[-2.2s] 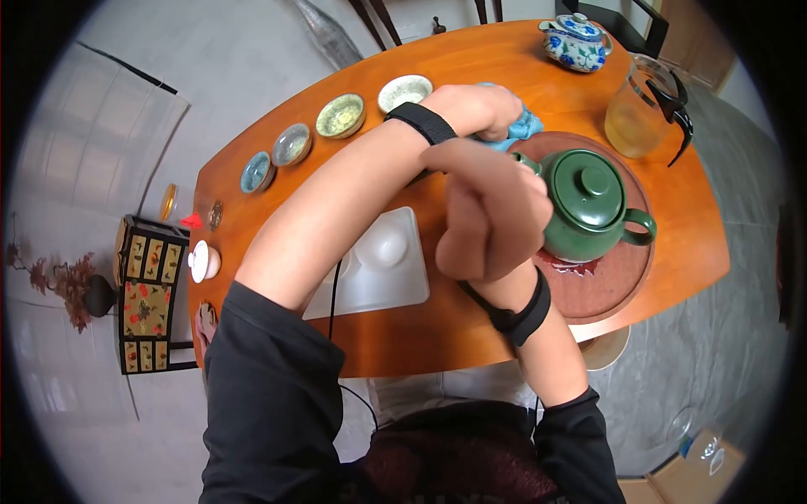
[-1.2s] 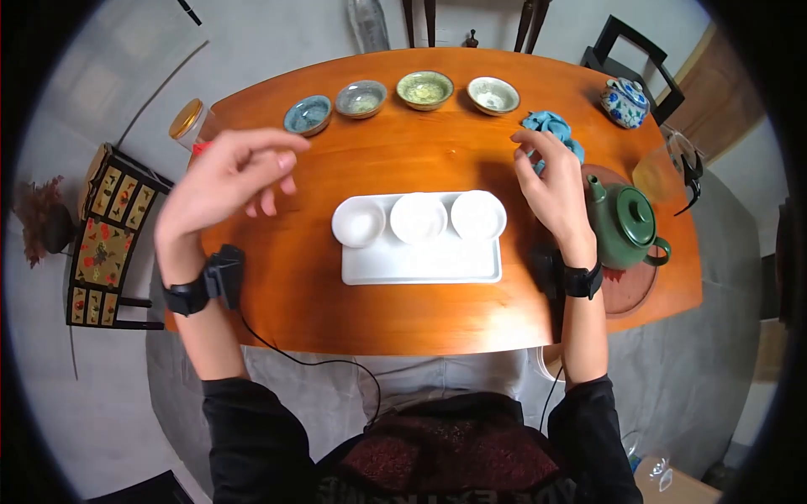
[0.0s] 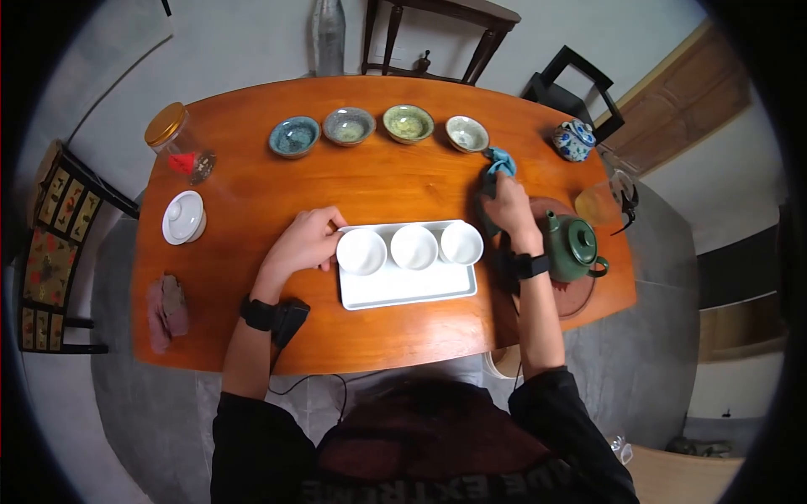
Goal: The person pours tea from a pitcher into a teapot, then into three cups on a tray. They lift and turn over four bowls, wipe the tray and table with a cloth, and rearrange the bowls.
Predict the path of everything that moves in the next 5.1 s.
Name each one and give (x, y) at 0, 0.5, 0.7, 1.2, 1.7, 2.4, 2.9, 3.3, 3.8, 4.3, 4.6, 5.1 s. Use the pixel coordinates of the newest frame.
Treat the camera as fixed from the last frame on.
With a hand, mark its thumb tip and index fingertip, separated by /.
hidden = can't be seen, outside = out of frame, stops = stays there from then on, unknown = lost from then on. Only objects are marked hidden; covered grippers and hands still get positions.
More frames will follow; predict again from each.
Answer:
blue cloth: (498, 170) (488, 210) (490, 237) (493, 283) (485, 285) (404, 341) (314, 341) (310, 343) (314, 323) (260, 244) (261, 212) (320, 201)
left hand: (347, 232)/(343, 237) (345, 232)/(343, 236) (346, 232)/(342, 237) (344, 230)/(342, 235) (345, 231)/(342, 236) (346, 230)/(343, 237) (332, 231)/(333, 229) (279, 288)/(277, 267) (309, 337)/(306, 299) (248, 241)/(243, 208) (257, 204)/(243, 180) (312, 225)/(301, 190)
right hand: (483, 198)/(494, 183) (484, 257)/(483, 242) (485, 287)/(486, 268) (494, 340)/(493, 300) (500, 290)/(489, 269) (417, 356)/(400, 331) (331, 352)/(310, 331) (317, 345)/(294, 319) (495, 290)/(492, 297) (540, 250)/(527, 262) (533, 257)/(522, 267) (526, 262)/(519, 271)

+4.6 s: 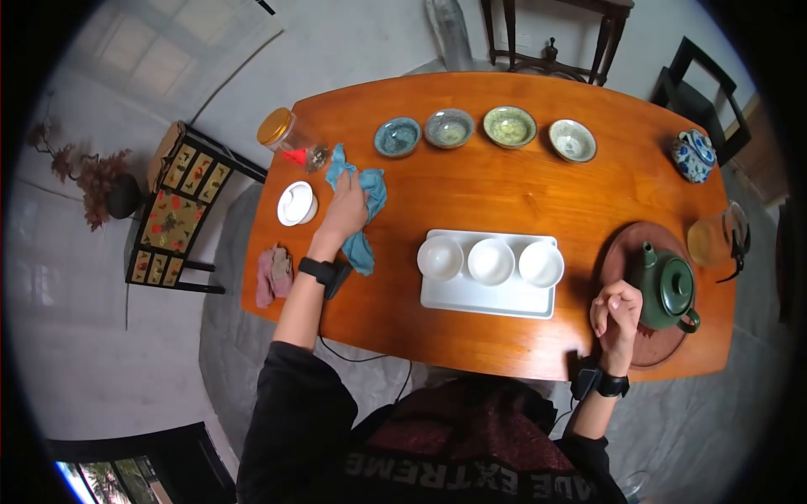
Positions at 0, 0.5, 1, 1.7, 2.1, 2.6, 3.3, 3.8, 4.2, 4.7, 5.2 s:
blue cloth: (361, 207) (403, 205) (386, 235) (333, 260) (341, 286) (380, 310) (313, 311) (332, 301) stops
blue glazed bowl: (397, 137) (397, 137) (397, 137) (397, 137) (397, 137) (397, 137) (397, 137) (397, 137) (397, 137) (408, 169) (412, 196)
left hand: (366, 195)/(355, 172) (411, 221)/(403, 187) (397, 262)/(398, 226) (340, 276)/(330, 248) (350, 304)/(336, 273) (398, 333)/(382, 300) (314, 303)/(296, 284) (365, 220)/(357, 192) (416, 156)/(399, 103) (405, 195)/(423, 148) (409, 223)/(436, 178)
right hand: (611, 295)/(599, 303) (603, 299)/(594, 307) (599, 299)/(592, 307) (597, 299)/(591, 307) (594, 302)/(589, 309) (593, 299)/(587, 306) (591, 300)/(586, 306) (587, 299)/(581, 305) (589, 297)/(583, 302) (587, 298)/(581, 303) (589, 289)/(585, 301)

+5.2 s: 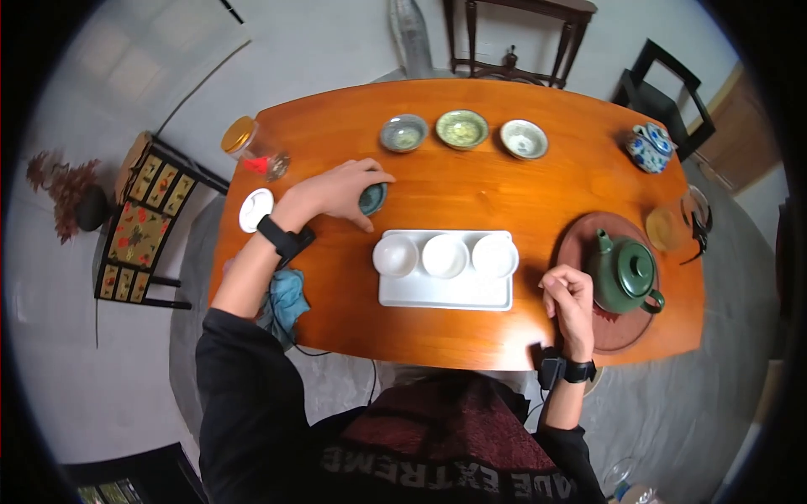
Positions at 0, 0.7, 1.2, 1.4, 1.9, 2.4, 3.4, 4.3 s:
grey glazed bowl: (403, 134) (411, 138) (441, 187) (442, 188) (465, 188) stops
green glazed bowl: (462, 130) (462, 130) (462, 130) (462, 130) (471, 128) (507, 182) (528, 199) (528, 199)
whitish glazed bowl: (523, 139) (523, 139) (523, 139) (523, 139) (523, 139) (523, 139) (532, 142) (565, 203)
left hand: (366, 225)/(391, 180) (409, 164)/(418, 116) (424, 214)/(451, 167) (445, 193)/(452, 155) (476, 155)/(480, 108) (492, 209)/(515, 169) (532, 170)/(537, 121) (548, 227)/(578, 181)

